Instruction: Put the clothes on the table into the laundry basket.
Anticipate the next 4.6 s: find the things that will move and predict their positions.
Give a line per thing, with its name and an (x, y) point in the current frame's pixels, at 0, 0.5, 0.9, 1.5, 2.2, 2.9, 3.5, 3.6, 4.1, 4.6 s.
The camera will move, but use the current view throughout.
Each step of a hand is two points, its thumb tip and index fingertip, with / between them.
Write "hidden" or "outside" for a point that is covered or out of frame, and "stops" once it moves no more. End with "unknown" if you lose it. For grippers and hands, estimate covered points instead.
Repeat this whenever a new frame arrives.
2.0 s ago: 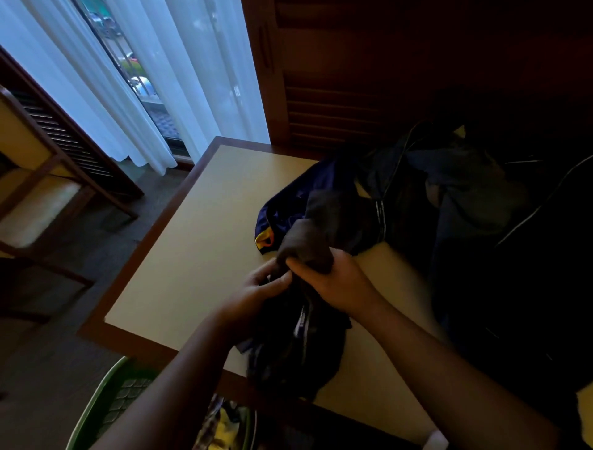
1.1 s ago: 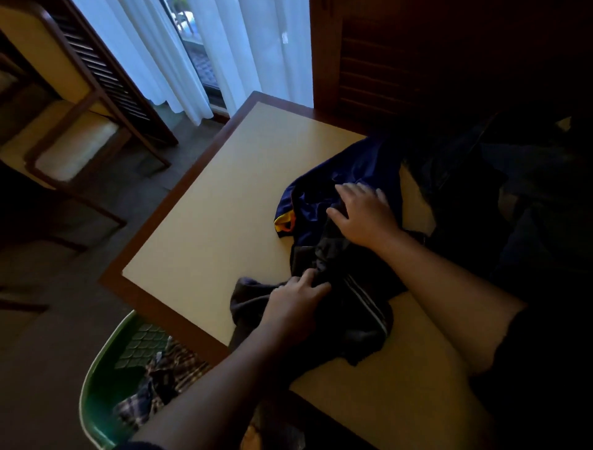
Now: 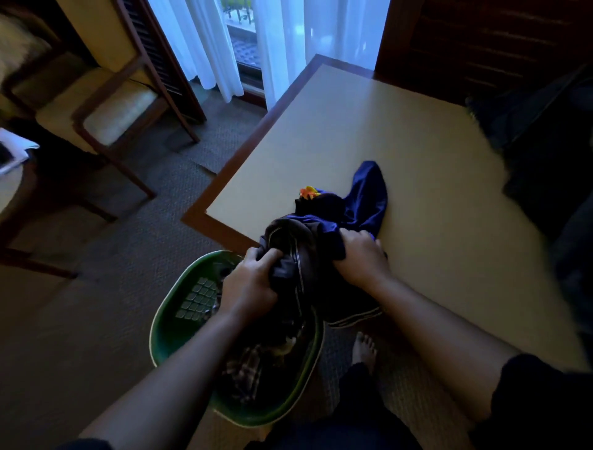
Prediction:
dark gray garment with white stripes: (287, 269) (217, 277) (222, 273) (246, 280) (245, 319) stops
shiny blue shorts: (350, 223) (183, 389) (160, 376) hidden hidden hidden (273, 357) stops
left hand: (276, 285)/(280, 255) (158, 341)/(162, 307) (155, 343)/(151, 309) (164, 361)/(164, 313) (169, 345)/(166, 307) (173, 370)/(153, 349) (255, 338)/(218, 324) (260, 339)/(224, 326) (260, 339)/(235, 326) (270, 352)/(250, 351)
right hand: (332, 253)/(339, 243) (228, 318)/(247, 333) (196, 349)/(221, 333) (190, 405)/(224, 321) (207, 396)/(228, 328) (213, 368)/(186, 321) (262, 335)/(228, 312) (263, 332)/(233, 314) (267, 326)/(241, 315) (282, 341)/(265, 321)

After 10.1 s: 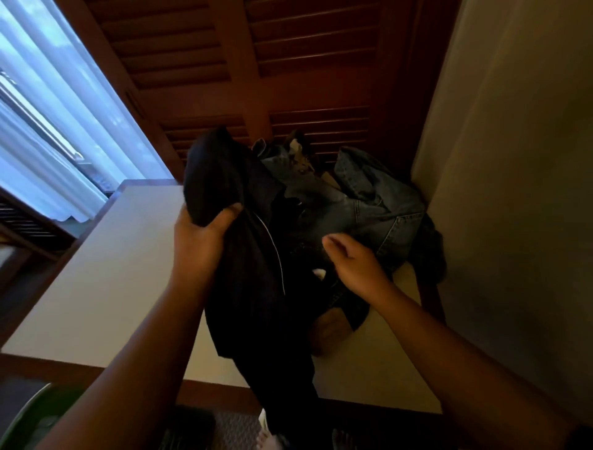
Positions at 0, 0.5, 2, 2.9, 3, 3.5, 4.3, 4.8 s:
black track pants with white piping: (246, 260) (282, 299) (180, 304) outside outside outside outside outside
blue jeans: (347, 213) (340, 214) (231, 299) (32, 364) (42, 353) (80, 345) (89, 378) (130, 337)
left hand: (237, 206)/(219, 189) (298, 311)/(286, 266) (96, 366)/(98, 345) outside outside outside outside outside
right hand: (324, 241)/(319, 241) (356, 259)/(361, 246) (189, 346)/(190, 331) outside outside outside outside outside

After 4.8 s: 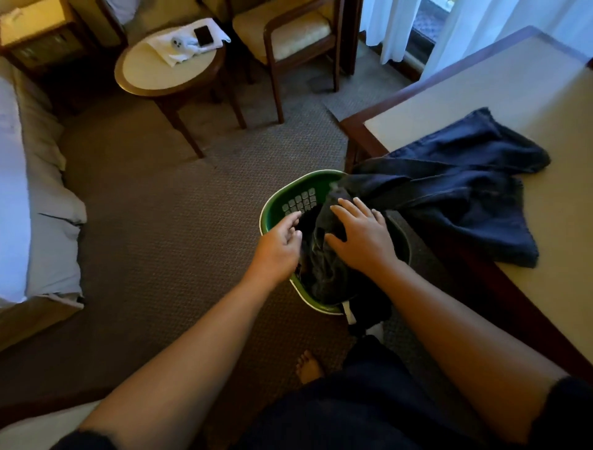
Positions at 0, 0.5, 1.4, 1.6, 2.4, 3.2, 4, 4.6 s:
blue jeans: (408, 195) (408, 195) (408, 195) (426, 195) (346, 207) (332, 267) stops
left hand: (299, 230)/(301, 210) (336, 244)/(339, 224) (420, 192)/(406, 139) (424, 202)/(409, 147) (340, 200)/(342, 186) (317, 247)/(303, 225) (324, 255)/(308, 235) (341, 283)/(322, 254)
right hand: (327, 235)/(334, 204) (360, 264)/(368, 239) (429, 199)/(439, 137) (432, 197)/(438, 144) (366, 203)/(367, 181) (337, 255)/(328, 218) (333, 252)/(315, 231) (354, 285)/(336, 258)

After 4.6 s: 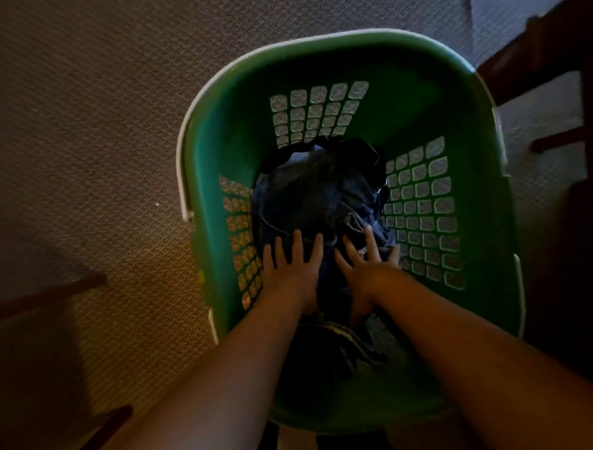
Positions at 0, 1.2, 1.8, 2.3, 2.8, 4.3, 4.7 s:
right hand: (345, 321)/(336, 245) (332, 324)/(379, 235) unknown

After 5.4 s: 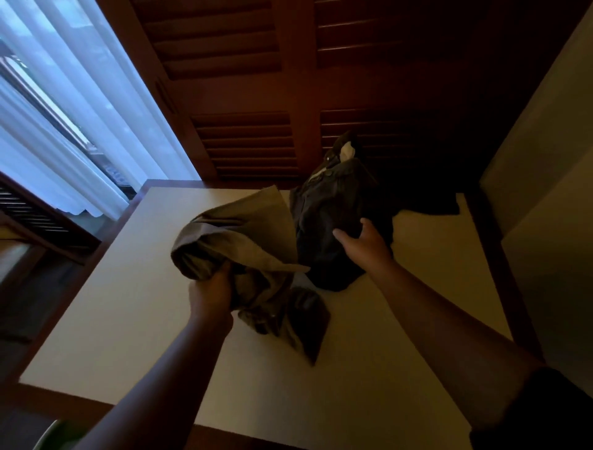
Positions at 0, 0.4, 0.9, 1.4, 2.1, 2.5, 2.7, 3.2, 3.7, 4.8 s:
khaki shorts: (250, 260) (245, 273) (239, 300) (173, 336) outside outside stops
dark gray jeans: (343, 218) (344, 233) (323, 298) (267, 318) outside outside outside outside outside (268, 322)
left hand: (232, 258)/(227, 258) (224, 266)/(221, 272) (212, 300)/(207, 295) (118, 363)/(124, 363) outside outside outside outside (88, 439)/(83, 388) (236, 351)/(224, 323)
right hand: (333, 228)/(360, 220) (317, 261)/(322, 239) (303, 288)/(332, 247) (205, 326)/(212, 267) outside outside outside outside (103, 449)/(113, 392) (305, 305)/(284, 247)

